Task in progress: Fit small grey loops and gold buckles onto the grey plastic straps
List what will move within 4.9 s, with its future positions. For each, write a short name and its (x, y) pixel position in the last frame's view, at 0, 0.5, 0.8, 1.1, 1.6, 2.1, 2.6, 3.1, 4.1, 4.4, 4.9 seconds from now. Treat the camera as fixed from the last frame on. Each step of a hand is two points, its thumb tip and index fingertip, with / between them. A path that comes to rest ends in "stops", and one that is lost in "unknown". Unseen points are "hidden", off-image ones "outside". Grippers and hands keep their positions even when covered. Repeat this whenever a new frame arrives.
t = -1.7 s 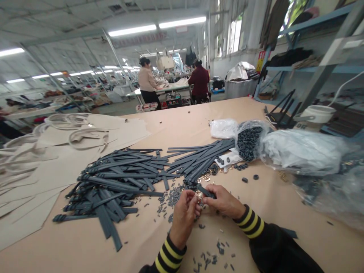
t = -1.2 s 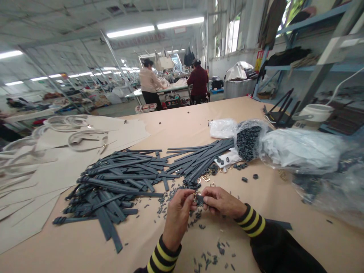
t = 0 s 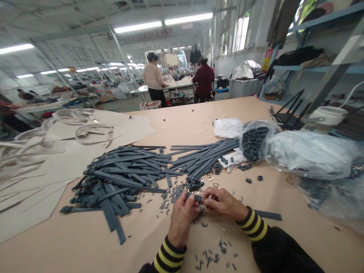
grey plastic strap: (234, 208) (239, 211) (236, 213) (216, 208) (216, 220) (234, 214) (235, 207) (231, 206) (221, 193) (219, 191) (218, 191)
gold buckle: (202, 199) (203, 199) (198, 203) (200, 204) hidden hidden hidden (194, 203) (191, 200) stops
small grey loop: (249, 180) (249, 180) (249, 180) (249, 180) (249, 180) (249, 180) (249, 180) (246, 182) (206, 200) stops
left hand: (195, 195)/(195, 199) (203, 202)/(201, 202) (199, 201)/(198, 201) (200, 205)/(202, 202) (199, 213)/(200, 208) (200, 202)/(195, 206) (203, 204)/(201, 210) (203, 202)/(201, 211) (198, 200)/(197, 205) stops
right hand: (205, 202)/(203, 204) (204, 202)/(206, 200) (203, 206)/(206, 202) (202, 204)/(206, 206) (201, 212)/(207, 215) (209, 212)/(211, 211) (209, 209)/(210, 211) (250, 180)/(251, 183) (205, 201)/(210, 204) stops

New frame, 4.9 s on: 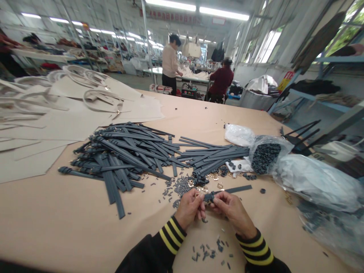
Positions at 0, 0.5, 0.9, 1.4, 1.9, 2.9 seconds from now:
grey plastic strap: (227, 192) (228, 192) (231, 198) (229, 195) (229, 192) (235, 217)
small grey loop: (210, 197) (212, 198) (211, 201) (207, 201) (206, 201) (213, 206)
left hand: (206, 194)/(201, 199) (208, 196)/(204, 202) (209, 198)/(205, 204) (204, 194)/(206, 205) (209, 200)/(208, 204) (212, 205)/(208, 208)
right hand: (214, 199)/(215, 202) (214, 199)/(216, 202) (214, 202)/(214, 200) (210, 203)/(208, 202) (209, 202)/(206, 202) (217, 210)/(222, 220)

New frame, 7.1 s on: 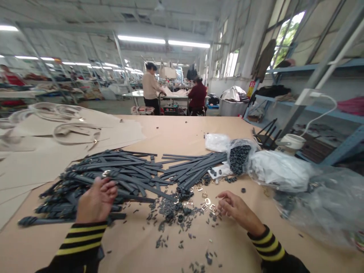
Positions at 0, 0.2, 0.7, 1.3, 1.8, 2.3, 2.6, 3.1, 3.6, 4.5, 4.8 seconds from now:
grey plastic strap: hidden hidden hidden (199, 175) (198, 181) (209, 216) (205, 223) (205, 226) (210, 227) (218, 214) (214, 213)
right hand: (219, 201)/(218, 200) (219, 191)/(218, 195) (203, 166)/(201, 165) (204, 168)/(202, 167) (198, 172)/(196, 174) (191, 205)/(191, 211) (189, 209)/(188, 213) (185, 213)/(185, 214) (188, 209)/(188, 210) (190, 209)/(188, 206) (188, 210)/(188, 207)

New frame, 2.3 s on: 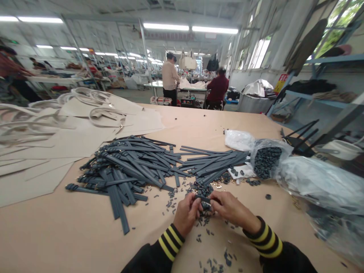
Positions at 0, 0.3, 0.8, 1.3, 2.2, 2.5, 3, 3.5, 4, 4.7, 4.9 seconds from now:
grey plastic strap: (230, 215) (225, 221) (226, 224) (231, 227) (239, 216) (234, 213) (235, 219) (236, 218) (235, 215) (235, 209) (235, 210)
gold buckle: (198, 199) hidden hidden hidden (196, 194) (196, 191) (196, 192) (195, 193) (196, 193) (198, 192) (199, 191)
left hand: (199, 199)/(199, 201) (198, 195)/(198, 205) (201, 197)/(200, 204) (205, 203)/(208, 204) (199, 195)/(195, 201) (200, 195)/(195, 200) (200, 196)/(195, 197) (200, 196)/(194, 198) (200, 197)/(194, 198) (202, 196)/(198, 197) (204, 197)/(198, 195)
right hand: (212, 200)/(211, 207) (209, 204)/(208, 208) (206, 207)/(205, 208) (208, 204)/(208, 205) (209, 204)/(206, 200) stops

